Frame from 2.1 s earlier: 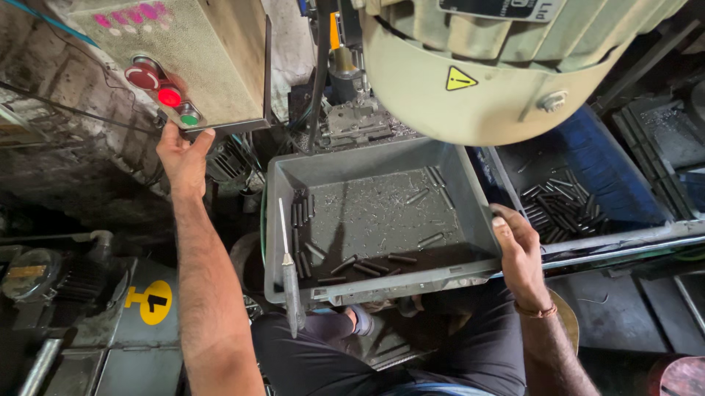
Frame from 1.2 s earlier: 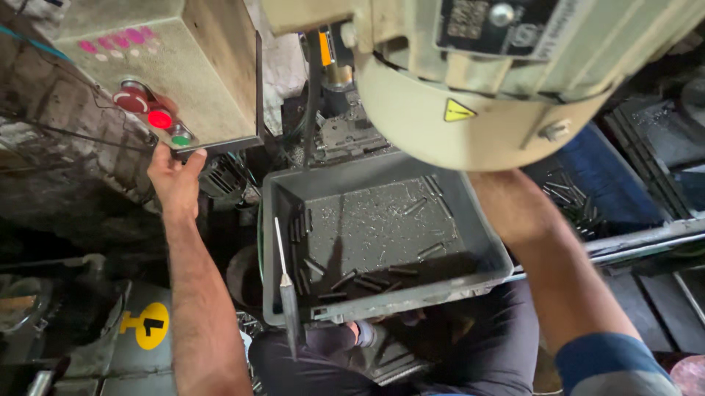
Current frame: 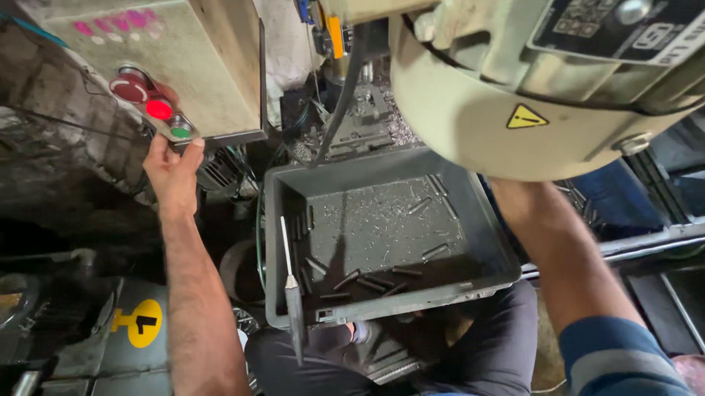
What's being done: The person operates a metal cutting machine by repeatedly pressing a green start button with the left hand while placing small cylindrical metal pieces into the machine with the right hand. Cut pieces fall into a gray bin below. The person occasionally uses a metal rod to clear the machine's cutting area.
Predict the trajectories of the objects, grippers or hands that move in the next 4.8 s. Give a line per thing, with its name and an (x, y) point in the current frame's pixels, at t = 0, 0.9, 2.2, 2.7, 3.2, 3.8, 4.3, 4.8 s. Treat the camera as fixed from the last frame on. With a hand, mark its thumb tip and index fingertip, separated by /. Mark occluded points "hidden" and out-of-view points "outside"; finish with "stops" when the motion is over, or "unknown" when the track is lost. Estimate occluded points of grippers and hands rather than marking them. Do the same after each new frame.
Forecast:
air blow gun with long metal nozzle: (292, 293) (292, 293) (292, 293) (276, 285) (388, 222) (418, 168) (380, 185) (300, 261)
left hand: (199, 141)/(184, 123) (194, 142)/(178, 123) (194, 200)/(197, 187) (287, 313)/(270, 304) (383, 321)/(340, 267) (375, 329)/(357, 300) (376, 312)/(345, 272) (294, 334)/(275, 305)
right hand: (459, 63)/(461, 56) (394, 105)/(394, 95) (527, 185)/(527, 165) (356, 362)/(338, 299) (356, 255)/(356, 245) (410, 149)/(395, 155) (354, 231)/(354, 211) (289, 347)/(281, 300)

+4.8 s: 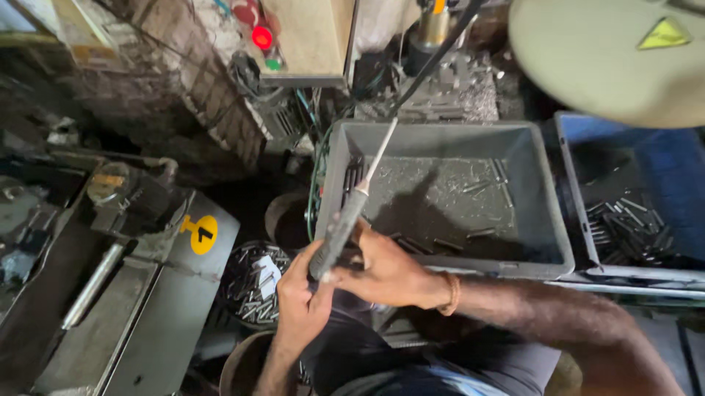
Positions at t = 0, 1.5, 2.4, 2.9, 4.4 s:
air blow gun with long metal nozzle: (352, 207) (352, 233) stops
left hand: (332, 270)/(321, 240) (270, 77)/(227, 55) (276, 83)/(247, 45) stops
right hand: (329, 277)/(328, 237) (375, 187)/(365, 182) (468, 67)/(472, 58) (464, 62)/(468, 55) (549, 43)/(554, 35)

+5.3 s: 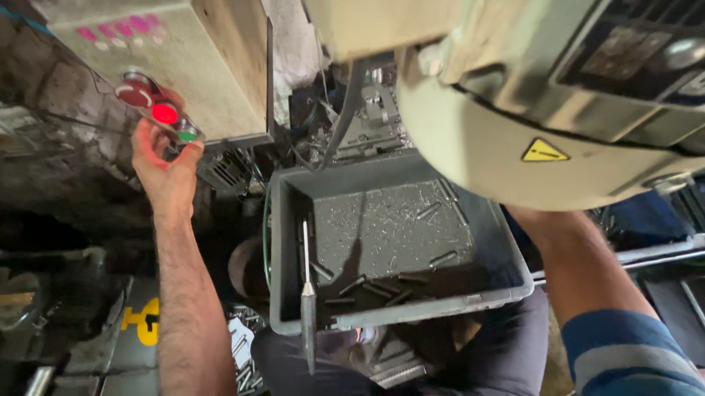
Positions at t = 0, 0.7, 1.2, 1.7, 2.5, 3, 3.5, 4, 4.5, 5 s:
left hand: (198, 143)/(161, 112) (195, 137)/(168, 107) (189, 135)/(164, 105) (191, 140)/(168, 114) (191, 139)/(174, 116) stops
right hand: (443, 69)/(444, 63) (419, 55)/(423, 52) (502, 142)/(476, 133) (477, 182)/(469, 175) (484, 179)/(474, 177) (483, 177)/(473, 175) (438, 66)/(433, 61) (431, 70)/(429, 65) (440, 64)/(439, 55) (448, 63)/(447, 54)

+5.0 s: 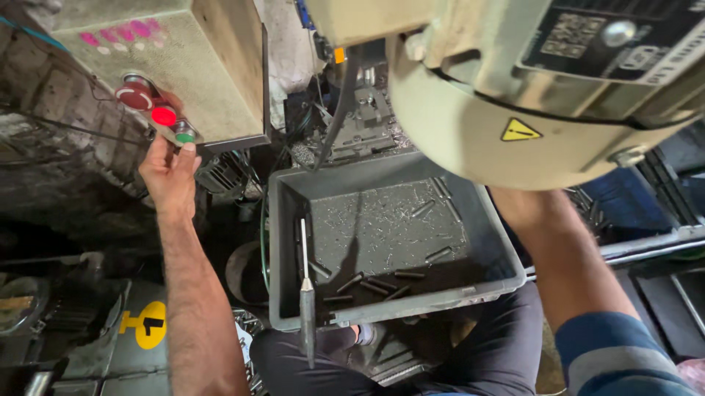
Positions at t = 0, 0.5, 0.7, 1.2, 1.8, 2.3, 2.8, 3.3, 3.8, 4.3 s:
small cylindrical metal pin: (349, 283) (349, 283) (349, 283) (349, 283) (349, 283) (363, 247) hidden hidden hidden hidden
right hand: (439, 65)/(437, 57) (433, 74)/(430, 64) (402, 86)/(399, 78) (445, 85)/(442, 76) (369, 270)/(358, 259) (367, 257)/(358, 247) (406, 93)/(402, 86) (376, 104)/(376, 97) (426, 73)/(432, 54) (432, 70)/(434, 59)

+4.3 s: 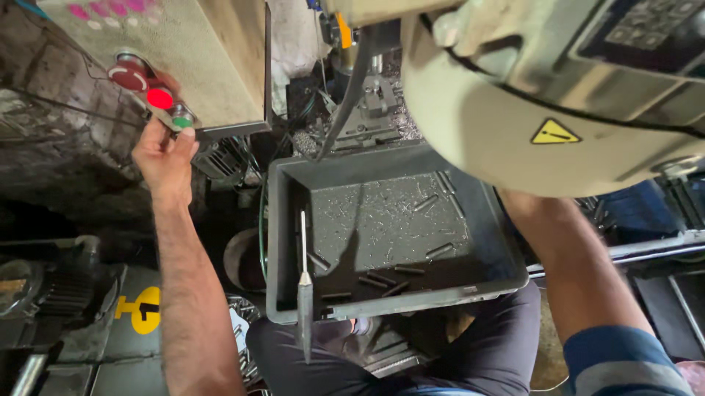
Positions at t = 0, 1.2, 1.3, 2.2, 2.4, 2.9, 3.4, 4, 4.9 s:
left hand: (191, 130)/(175, 106) (191, 130)/(176, 107) (189, 127)/(176, 107) (182, 125)/(166, 104) (181, 125)/(168, 104) (183, 125)/(168, 103) (183, 126)/(170, 105) (184, 126)/(171, 105) (205, 137)/(171, 99)
right hand: (442, 58)/(444, 47) (445, 60)/(444, 55) (444, 57)/(442, 53) (519, 200)/(506, 192) (499, 207)/(493, 195) (496, 205)/(490, 194) (498, 204)/(492, 193) (498, 205)/(492, 194) (428, 68)/(436, 58)

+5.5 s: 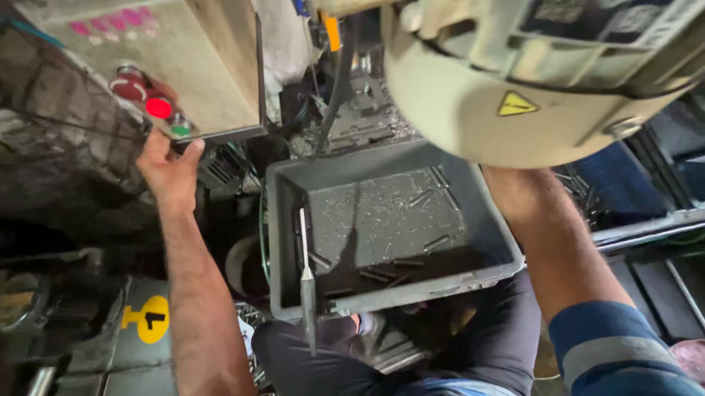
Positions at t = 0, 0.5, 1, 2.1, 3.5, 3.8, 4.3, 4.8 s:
right hand: (437, 62)/(444, 54) (448, 69)/(456, 61) (440, 69)/(448, 61) (529, 90)/(532, 79) (403, 84)/(404, 73) (378, 79)/(381, 70) (430, 69)/(434, 57) (434, 67)/(440, 55)

